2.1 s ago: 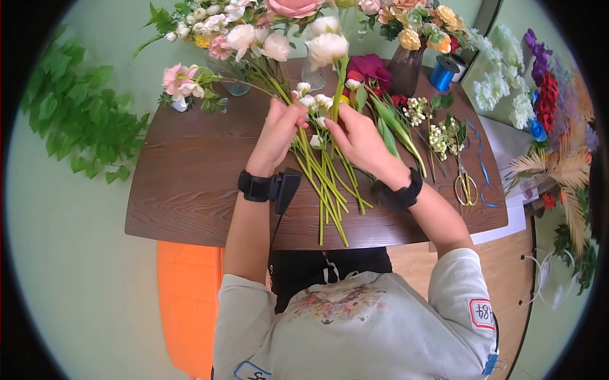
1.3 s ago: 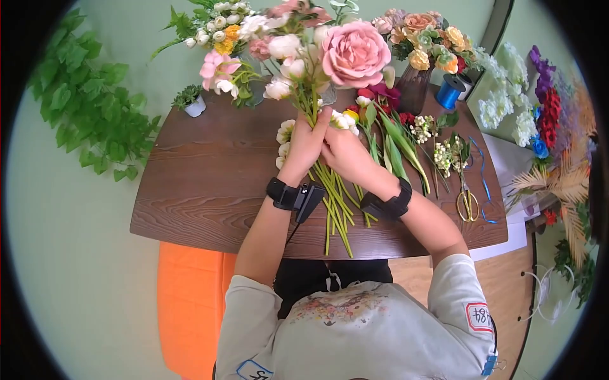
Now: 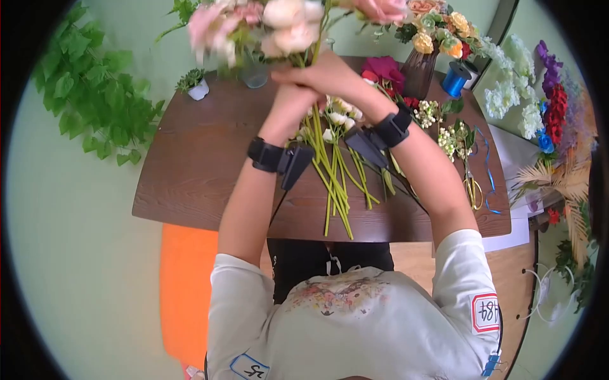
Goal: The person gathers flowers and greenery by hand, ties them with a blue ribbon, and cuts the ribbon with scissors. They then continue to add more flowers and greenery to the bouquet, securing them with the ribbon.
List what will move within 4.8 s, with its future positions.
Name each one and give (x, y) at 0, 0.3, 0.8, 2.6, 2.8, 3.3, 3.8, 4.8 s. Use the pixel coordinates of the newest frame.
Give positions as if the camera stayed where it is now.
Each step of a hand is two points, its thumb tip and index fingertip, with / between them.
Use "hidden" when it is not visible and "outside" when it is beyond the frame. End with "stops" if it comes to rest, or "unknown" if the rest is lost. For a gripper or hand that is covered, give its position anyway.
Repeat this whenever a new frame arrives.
pink and white flower bouquet: (290, 33) (224, 41) (222, 46) hidden (208, 44) stops
pair of white flower stems: hidden (322, 142) (319, 142) (319, 83) (304, 88) (309, 82) (319, 95) (320, 78)
left hand: (322, 85)/(322, 87) (261, 53)/(262, 71) (266, 69)/(256, 91) unknown
right hand: (278, 78)/(285, 67) (294, 81)/(301, 69) (308, 155)/(321, 155) (316, 89)/(326, 96) (301, 90)/(311, 95) (310, 83)/(326, 88) (326, 102)/(331, 106) (315, 93)/(328, 93)

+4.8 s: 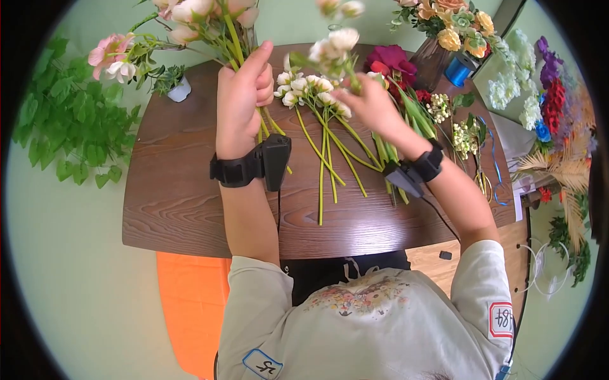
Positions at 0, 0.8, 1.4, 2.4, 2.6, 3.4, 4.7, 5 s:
pink and white flower bouquet: (209, 28) (193, 32) (195, 21) (272, 1) (273, 13) (262, 25) (221, 50) (217, 49)
pair of white flower stems: (350, 76) (312, 47) (415, 43) (323, 53) (315, 64) hidden hidden hidden
left hand: (266, 44)/(248, 78) (254, 51)/(249, 85) (263, 49)/(272, 70) (307, 57)/(308, 49) (302, 64)/(311, 59) (336, 104)/(312, 60) (261, 73)/(257, 90) (260, 72)/(256, 92)
right hand: (336, 91)/(348, 91) (313, 61)/(318, 59) (378, 48)/(383, 48) (325, 89)/(322, 78) (322, 104)/(315, 95) (298, 89)/(305, 75) (318, 138)/(341, 129) (311, 140)/(320, 130)

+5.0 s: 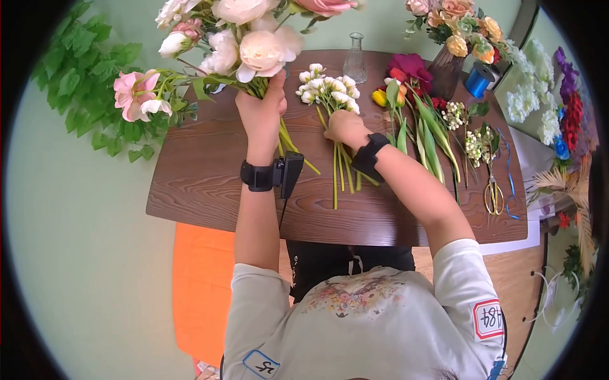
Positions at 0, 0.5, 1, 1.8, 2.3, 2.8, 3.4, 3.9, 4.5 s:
pink and white flower bouquet: (245, 49) (239, 51) (238, 37) (283, 22) (275, 32) (325, 63) (339, 44) (315, 39) (320, 52)
bunch of white flower stems: (335, 114) (331, 114) outside hidden hidden hidden hidden hidden hidden
left hand: (278, 69)/(275, 85) (274, 73)/(270, 88) (279, 61)/(280, 80) (332, 68)/(318, 52) (307, 73)/(303, 63) (328, 93)/(322, 71) (337, 95)/(332, 73) (328, 101)/(316, 65) (288, 10)/outside
right hand: (328, 136)/(338, 128) (338, 119)/(344, 119) (344, 87)/(346, 80) (320, 98)/(330, 99) (325, 113)/(330, 83) unknown

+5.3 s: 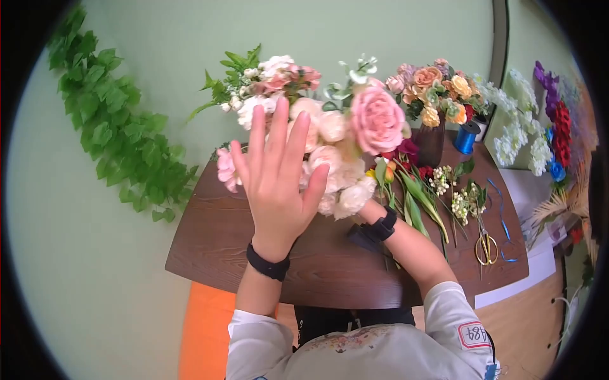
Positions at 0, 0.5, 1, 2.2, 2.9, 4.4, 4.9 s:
pink and white flower bouquet: (324, 142) (341, 120) (318, 148) (313, 133) (321, 136) (322, 134) (286, 136)
left hand: (318, 162)/(296, 120) (335, 190)/(320, 164) (330, 190)/(327, 171) (323, 177)/(317, 159) (320, 182)/(321, 172) (332, 187)/(329, 185) (301, 186)/(297, 175)
right hand: (323, 178)/(314, 165) (344, 182)/(337, 168) (341, 189)/(337, 175) (324, 187)/(318, 172) (314, 196)/(310, 199) (322, 188)/(314, 177) (301, 207)/(294, 197)

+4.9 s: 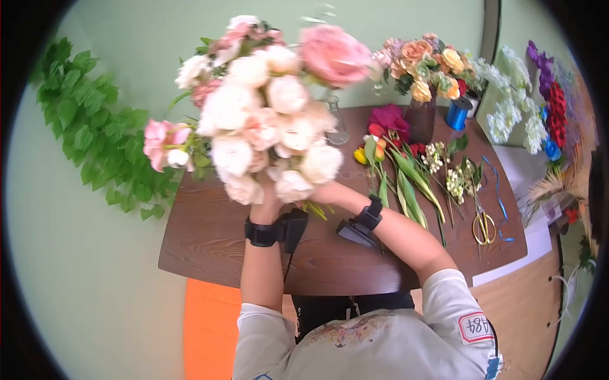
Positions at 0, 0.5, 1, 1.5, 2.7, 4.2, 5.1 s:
pink and white flower bouquet: (266, 119) (257, 117) (279, 124) (265, 117) (256, 118) (296, 125) (300, 123)
blue ribbon piece: (497, 200) (497, 200) (497, 200) hidden (489, 154) hidden hidden
left hand: (286, 170)/(281, 159) (295, 168)/(297, 158) (293, 162)/(289, 147) (291, 155)/(290, 152) (290, 136)/(284, 156) (320, 169)/(313, 152) (327, 170)/(315, 150)
right hand: (287, 193)/(279, 183) (286, 183)/(285, 170) (378, 184)/(387, 185) (472, 146)/(477, 154) (491, 140)/(488, 143) (321, 180)/(317, 160) (318, 164)/(319, 155)

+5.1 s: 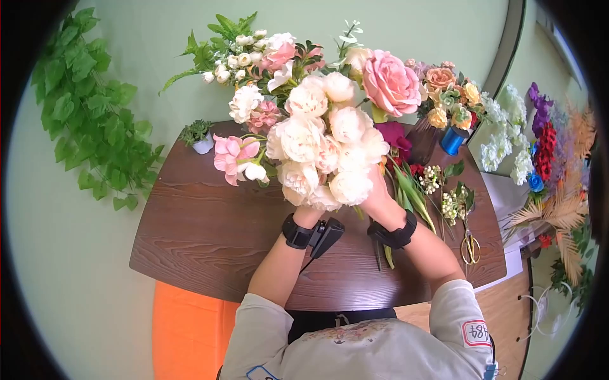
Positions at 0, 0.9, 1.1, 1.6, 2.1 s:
pink and white flower bouquet: (319, 128) (350, 111) (369, 102) (381, 98) (388, 97)
blue ribbon piece: hidden hidden (324, 145) (338, 144) (346, 170)
left hand: (337, 182)/(327, 159) (347, 169)/(342, 160) (339, 159)/(339, 158) (340, 146)/(343, 151) (294, 155)/(296, 145)
right hand: (336, 177)/(337, 166) (349, 155)/(347, 143) (354, 148)/(354, 138) (358, 143)/(362, 137) (364, 141)/(368, 133)

